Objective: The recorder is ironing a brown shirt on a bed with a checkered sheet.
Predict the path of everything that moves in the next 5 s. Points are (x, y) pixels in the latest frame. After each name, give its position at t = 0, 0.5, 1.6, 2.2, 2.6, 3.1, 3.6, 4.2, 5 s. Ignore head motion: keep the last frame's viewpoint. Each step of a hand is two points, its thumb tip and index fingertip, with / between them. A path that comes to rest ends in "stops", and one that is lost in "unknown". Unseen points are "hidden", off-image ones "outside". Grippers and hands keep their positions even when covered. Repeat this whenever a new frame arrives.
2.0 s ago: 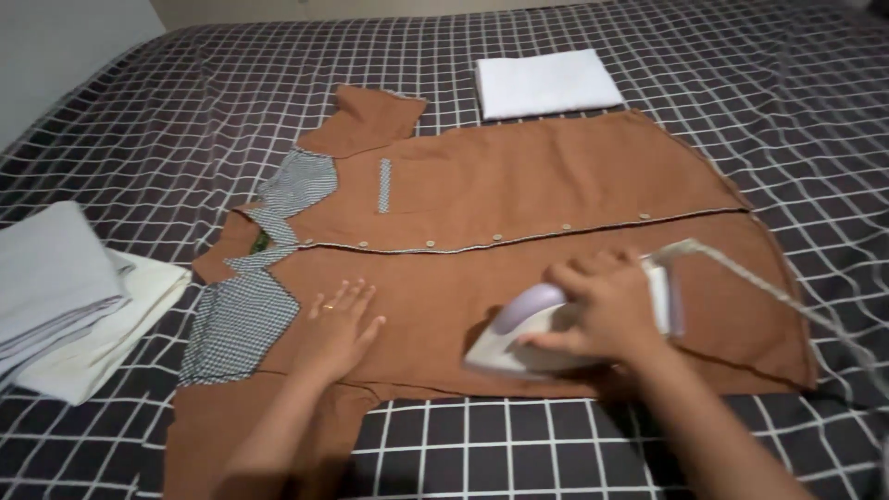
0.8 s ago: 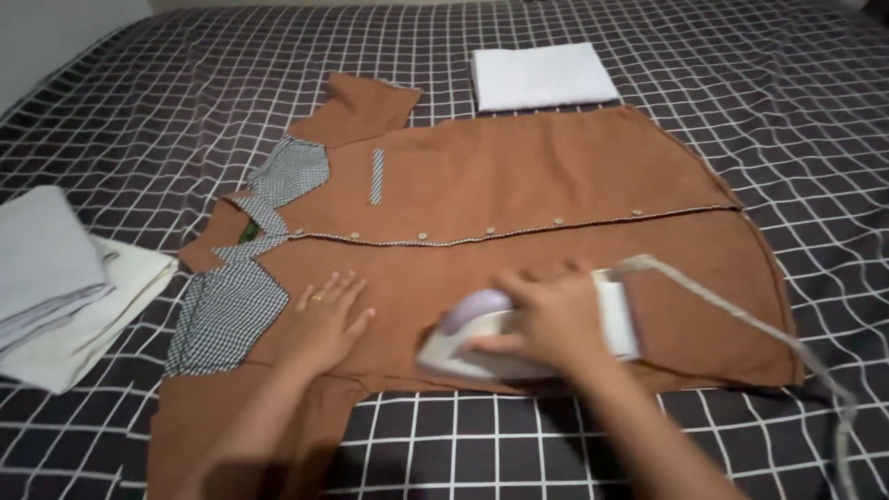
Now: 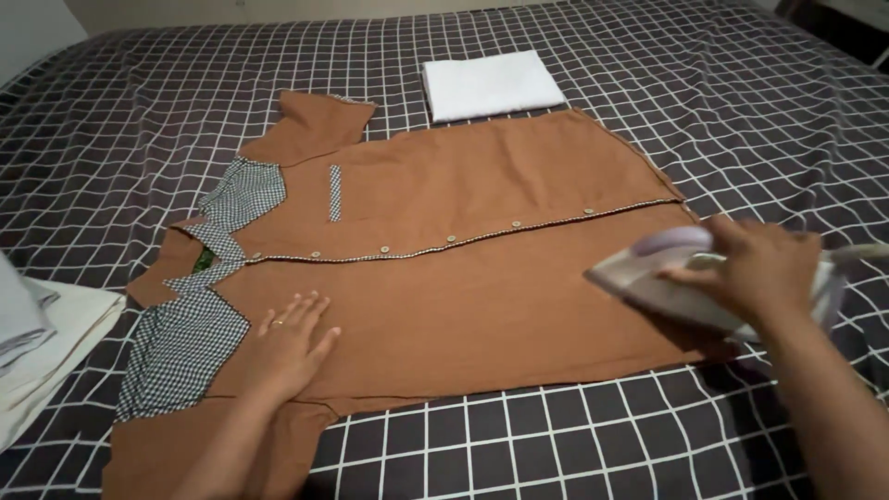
white and lavender clothes iron: (711, 285) (727, 311) (591, 253) (687, 222) (625, 236) (706, 236) (582, 268) (670, 245) (710, 241)
left hand: (334, 332)/(322, 298) (333, 334)/(321, 299) (333, 334)/(321, 300) (333, 336)/(322, 301) (338, 336)/(325, 301) (376, 326)/(356, 287) stops
right hand: (652, 283)/(697, 249) (669, 302)/(721, 267) (564, 268)/(573, 217) (654, 224)/(672, 180) (593, 239)/(613, 201) (674, 228)/(704, 194) (549, 267)/(553, 223) (633, 232)/(651, 202) (657, 232)/(694, 199)

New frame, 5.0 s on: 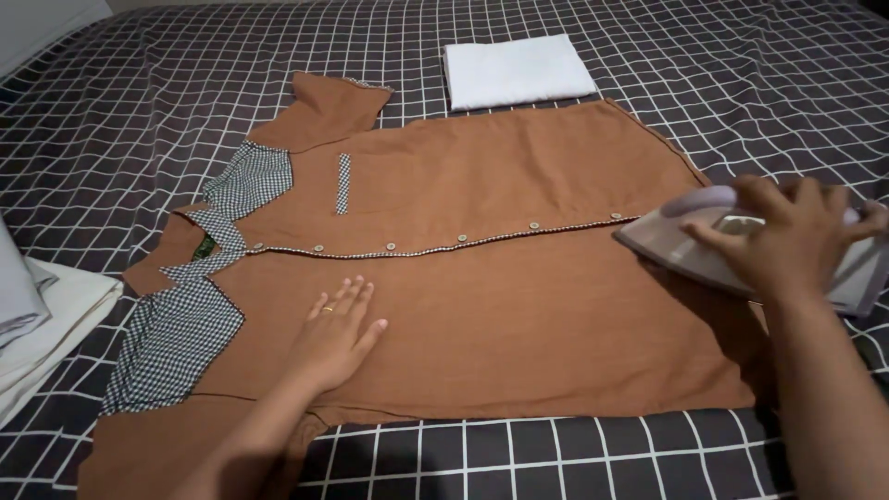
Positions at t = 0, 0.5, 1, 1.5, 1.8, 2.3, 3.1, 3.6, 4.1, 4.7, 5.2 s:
white and lavender clothes iron: (750, 247) (605, 290) (722, 251) (626, 271) (717, 249) (621, 283) (679, 267) (685, 268) (676, 273) (749, 253) (626, 307)
right hand: (690, 234)/(734, 200) (558, 304)/(583, 244) (654, 247)/(704, 204) (584, 285)/(605, 228) (665, 251)/(707, 202) (582, 302)/(604, 236) (631, 282)/(660, 222) (639, 278)/(671, 217) (624, 280)/(658, 227) (691, 251)/(742, 200) (578, 309)/(608, 254)

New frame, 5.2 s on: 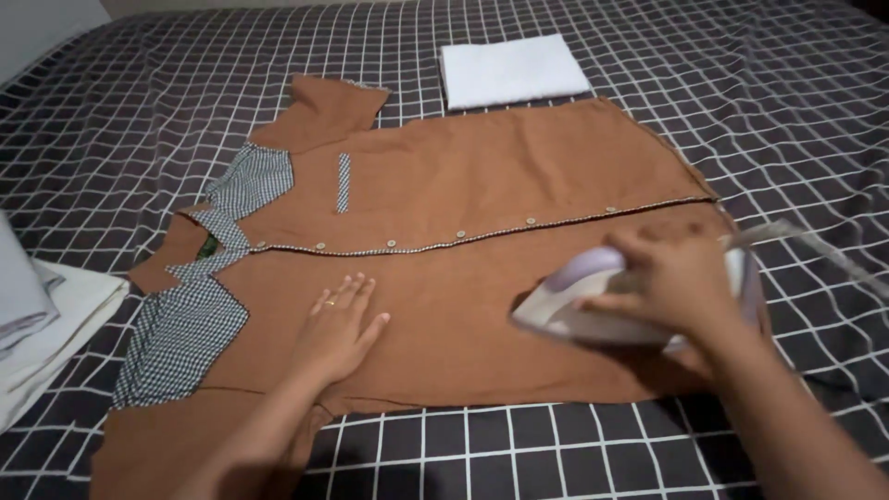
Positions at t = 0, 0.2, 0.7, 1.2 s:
white and lavender clothes iron: (633, 303) (623, 333) (772, 328) (532, 354)
right hand: (586, 305)/(616, 250) (582, 338)/(614, 280) (725, 323)/(765, 276) (498, 366)/(523, 306)

